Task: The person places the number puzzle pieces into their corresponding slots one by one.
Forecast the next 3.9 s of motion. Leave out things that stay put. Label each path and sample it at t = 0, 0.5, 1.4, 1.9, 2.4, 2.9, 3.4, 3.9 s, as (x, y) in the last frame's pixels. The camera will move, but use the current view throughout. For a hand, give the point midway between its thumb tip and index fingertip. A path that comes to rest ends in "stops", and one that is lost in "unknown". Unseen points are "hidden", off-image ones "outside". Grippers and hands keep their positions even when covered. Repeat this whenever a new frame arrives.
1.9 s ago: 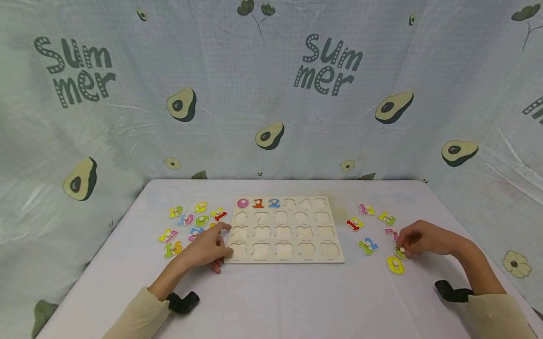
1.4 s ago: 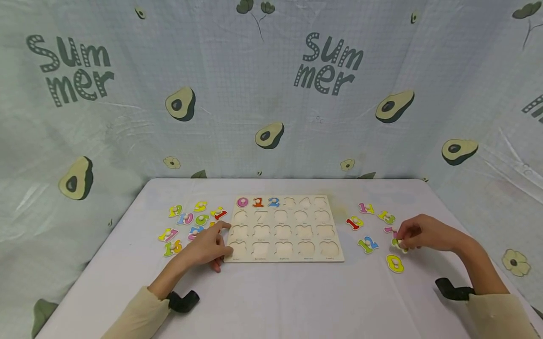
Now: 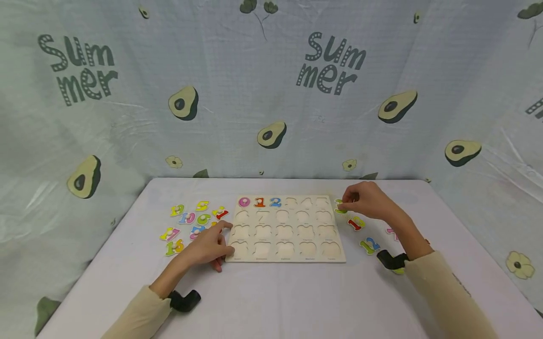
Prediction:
green number 3 puzzle piece: (340, 206) (312, 198) (291, 201) stops
right hand: (338, 208) (308, 200) (288, 200) (287, 202) (287, 203) (287, 203) (290, 200) (301, 193)

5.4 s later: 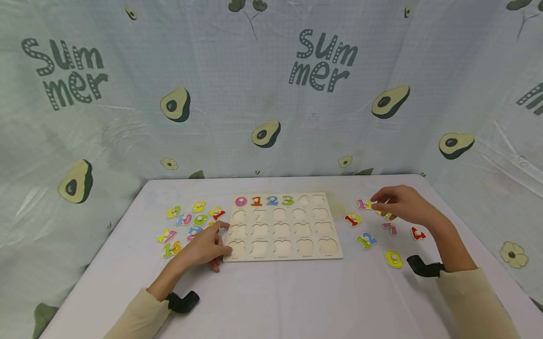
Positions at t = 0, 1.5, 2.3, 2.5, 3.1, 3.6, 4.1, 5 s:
red number 4 puzzle piece: (418, 234) (417, 234) (416, 232) (414, 227) (403, 217) (384, 213) (366, 209) (317, 192)
right hand: (368, 206) (413, 234) (413, 233) (409, 229) (397, 220) (379, 214) (364, 212) (314, 194)

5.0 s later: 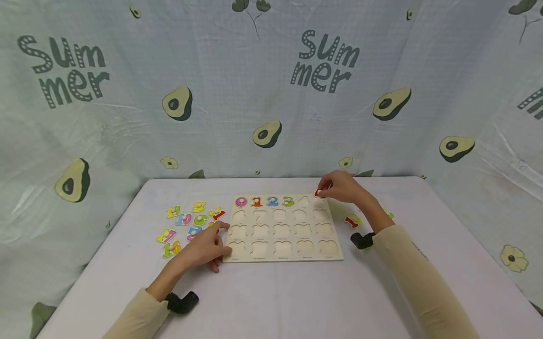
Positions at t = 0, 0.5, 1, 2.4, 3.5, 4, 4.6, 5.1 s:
red number 4 puzzle piece: (318, 193) (306, 196) (303, 199) stops
left hand: (227, 239) (228, 239) (228, 238) (228, 239) (228, 238) (229, 235) (216, 220) (202, 209)
right hand: (315, 195) (302, 197) (298, 199) (299, 202) (307, 192) (326, 204) (334, 229) (335, 237)

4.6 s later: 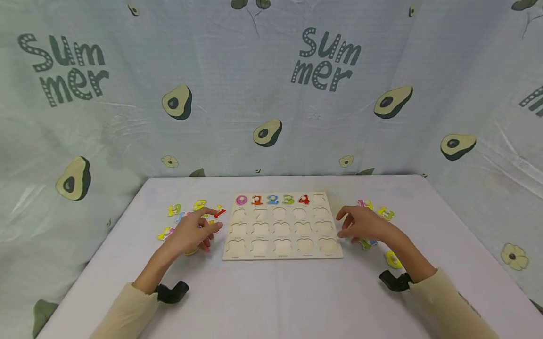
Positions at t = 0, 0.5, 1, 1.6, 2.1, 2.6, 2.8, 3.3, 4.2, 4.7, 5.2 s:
yellow number 5 puzzle piece: (199, 203) (199, 203) (199, 203) (199, 203) (201, 205) (204, 200) (211, 195) (252, 185) (314, 191) (325, 199) (324, 199)
left hand: (216, 219) (202, 208) (195, 201) (197, 200) (198, 204) (200, 199) (207, 195) (246, 185) (309, 191) (320, 196) (317, 198)
right hand: (334, 229) (334, 236) stops

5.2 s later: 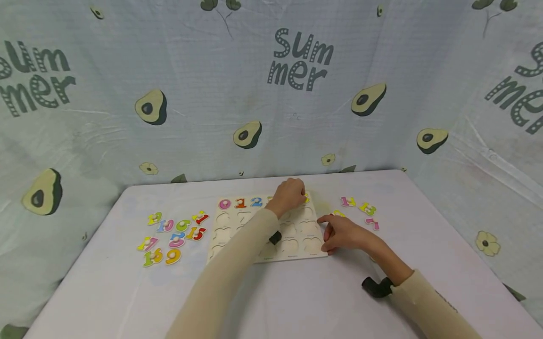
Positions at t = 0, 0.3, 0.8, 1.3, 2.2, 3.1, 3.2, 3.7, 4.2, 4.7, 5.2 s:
green number 6 puzzle piece: (183, 225) (183, 225) (183, 225) (183, 225) (183, 225) (183, 225) (183, 225) (184, 224) (185, 223) (191, 213) (212, 210)
left hand: (300, 197) (298, 198) (296, 199) (292, 191) (224, 196) (182, 221) (181, 224) (181, 224) (183, 223) (187, 213) (208, 211)

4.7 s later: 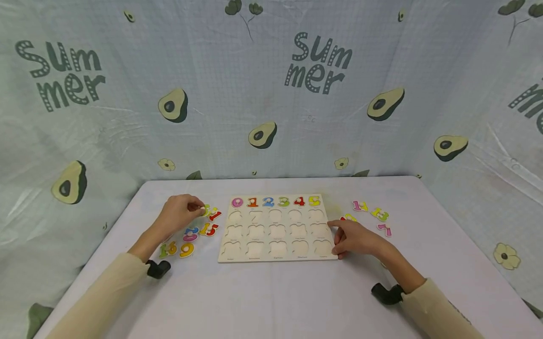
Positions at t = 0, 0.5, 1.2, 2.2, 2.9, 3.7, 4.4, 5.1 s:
green number 6 puzzle piece: (205, 210) (225, 208) (236, 216) stops
left hand: (201, 210) (221, 209) (232, 215) (233, 217) (233, 214) (199, 195) (168, 207) (173, 226)

